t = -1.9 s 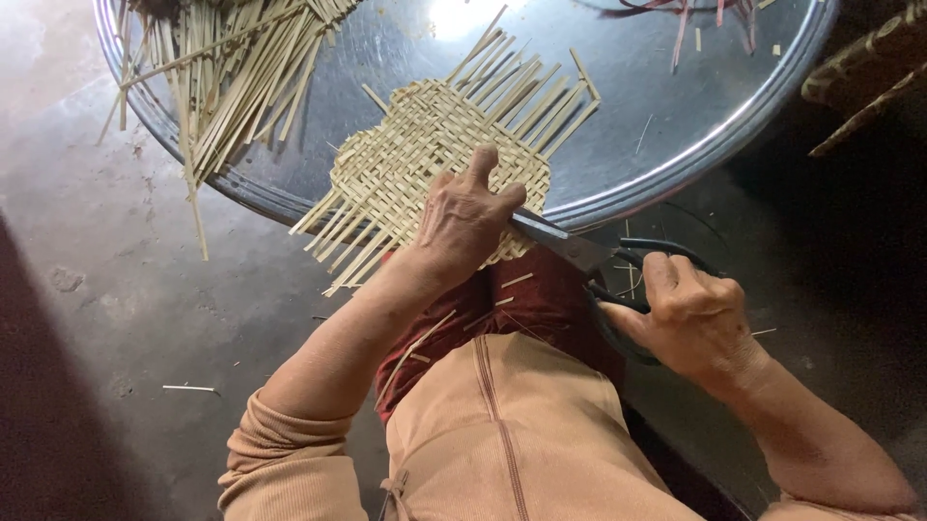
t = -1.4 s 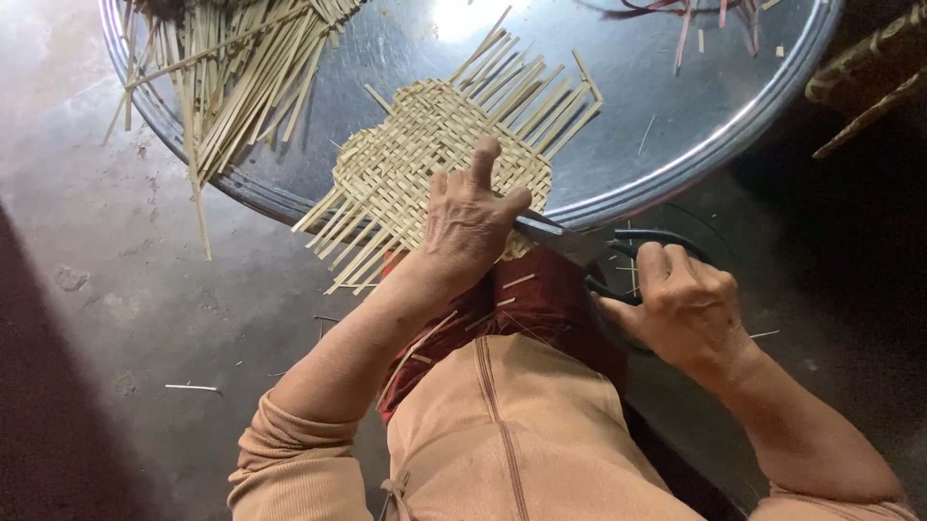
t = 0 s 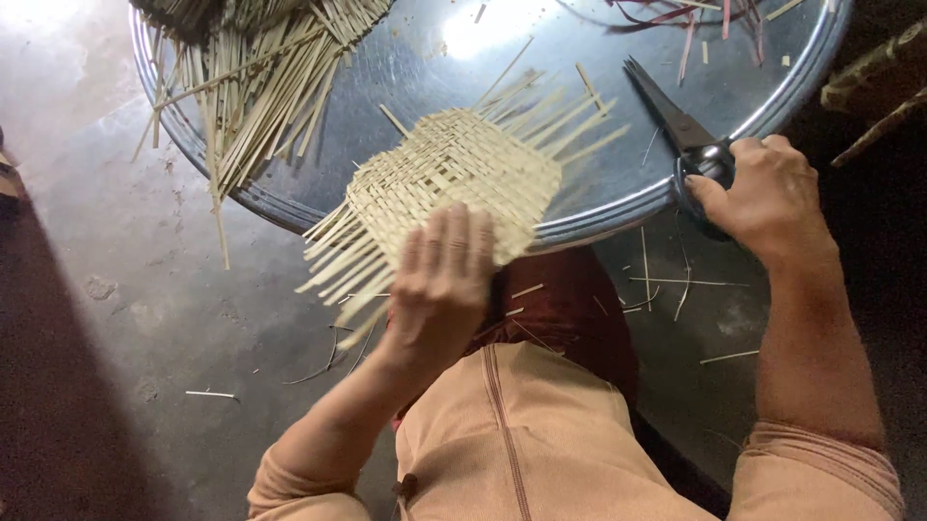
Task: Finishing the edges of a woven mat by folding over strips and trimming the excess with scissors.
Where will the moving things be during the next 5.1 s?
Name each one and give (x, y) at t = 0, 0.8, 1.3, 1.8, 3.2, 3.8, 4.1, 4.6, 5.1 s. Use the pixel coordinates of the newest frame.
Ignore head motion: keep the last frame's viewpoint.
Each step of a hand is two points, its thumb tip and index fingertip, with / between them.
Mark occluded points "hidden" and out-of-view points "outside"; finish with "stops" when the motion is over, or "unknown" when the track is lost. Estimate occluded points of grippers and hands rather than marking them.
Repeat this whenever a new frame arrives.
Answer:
woven straw mat: (453, 191) (450, 195) (470, 220) (461, 228) (521, 196) (503, 189) (495, 166) stops
left hand: (473, 253)/(485, 214) (371, 252)/(363, 252) (384, 261)/(382, 237) (493, 301)/(427, 219) (449, 118)/(450, 97) (435, 98)/(433, 90) (428, 92)/(424, 96) (432, 110)/(426, 80) (430, 116)/(427, 106)
right hand: (688, 180)/(731, 163) (636, 139)/(635, 120) (555, 144)/(547, 120) (536, 182)/(522, 142) (585, 123)/(581, 105) (561, 117)/(572, 102) (455, 32)/(416, 19) (473, 82)/(450, 75) (463, 109)/(461, 105)

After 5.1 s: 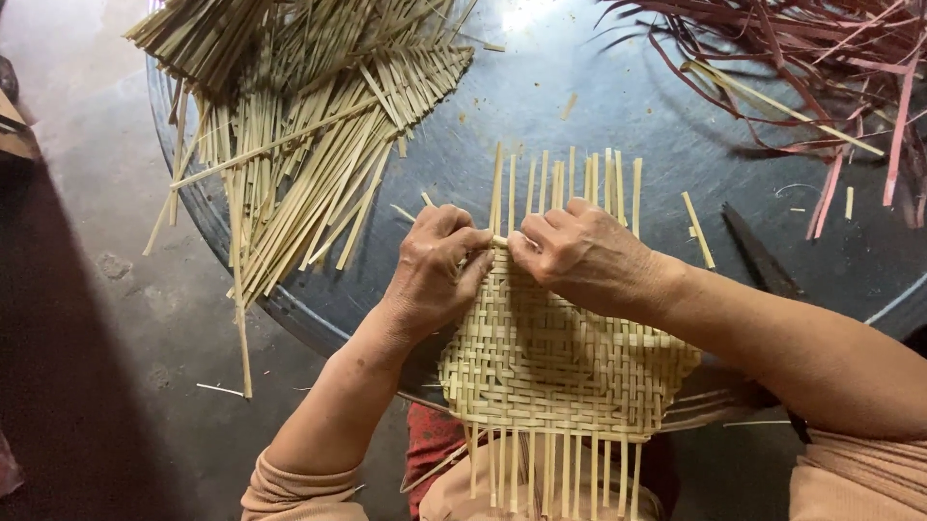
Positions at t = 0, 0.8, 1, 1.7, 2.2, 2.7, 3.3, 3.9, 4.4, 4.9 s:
woven straw mat: (562, 339) (572, 345) (571, 350) (573, 337) (580, 364) (568, 359) (564, 355) (560, 358) (565, 360) (568, 363)
left hand: (491, 255)/(489, 246) (489, 236)/(489, 236) (484, 233)/(484, 237) (482, 228)/(478, 223) (502, 280)/(487, 273) (491, 279)/(482, 278) (496, 278)/(472, 285) (480, 286)/(461, 290) (498, 264)/(495, 265) (496, 261)/(490, 268)
right hand: (531, 249)/(530, 242) (507, 235)/(509, 244) (526, 144)/(528, 129) (514, 177)/(522, 188) (506, 204)/(524, 207) (527, 260)/(521, 255) (521, 268)/(527, 259) (522, 265)/(529, 265) (527, 257)/(530, 249) (512, 200)/(518, 203)

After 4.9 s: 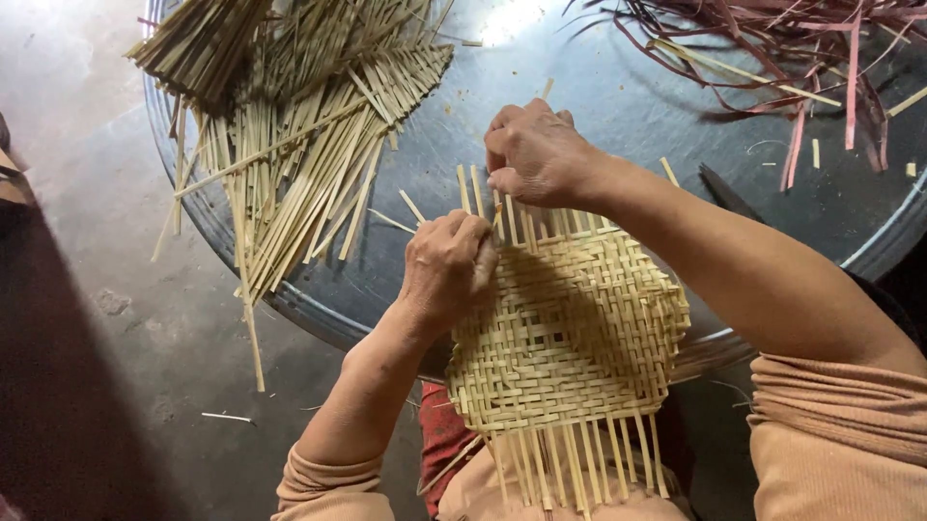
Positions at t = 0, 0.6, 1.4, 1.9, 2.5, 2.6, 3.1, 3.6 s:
left hand: (486, 238)/(480, 244) (483, 231)/(477, 240) (487, 244)/(487, 241) (498, 272)/(493, 266) (460, 239)/(477, 233) (461, 241)/(478, 236) (496, 250)/(504, 238) (492, 246)/(503, 232)
right hand: (495, 181)/(502, 184) (499, 153)/(460, 141) (480, 234)/(459, 250) (544, 254)/(546, 254) (543, 251)/(555, 251) (543, 249)/(554, 250) (538, 238)/(549, 242) (522, 238)/(534, 239)

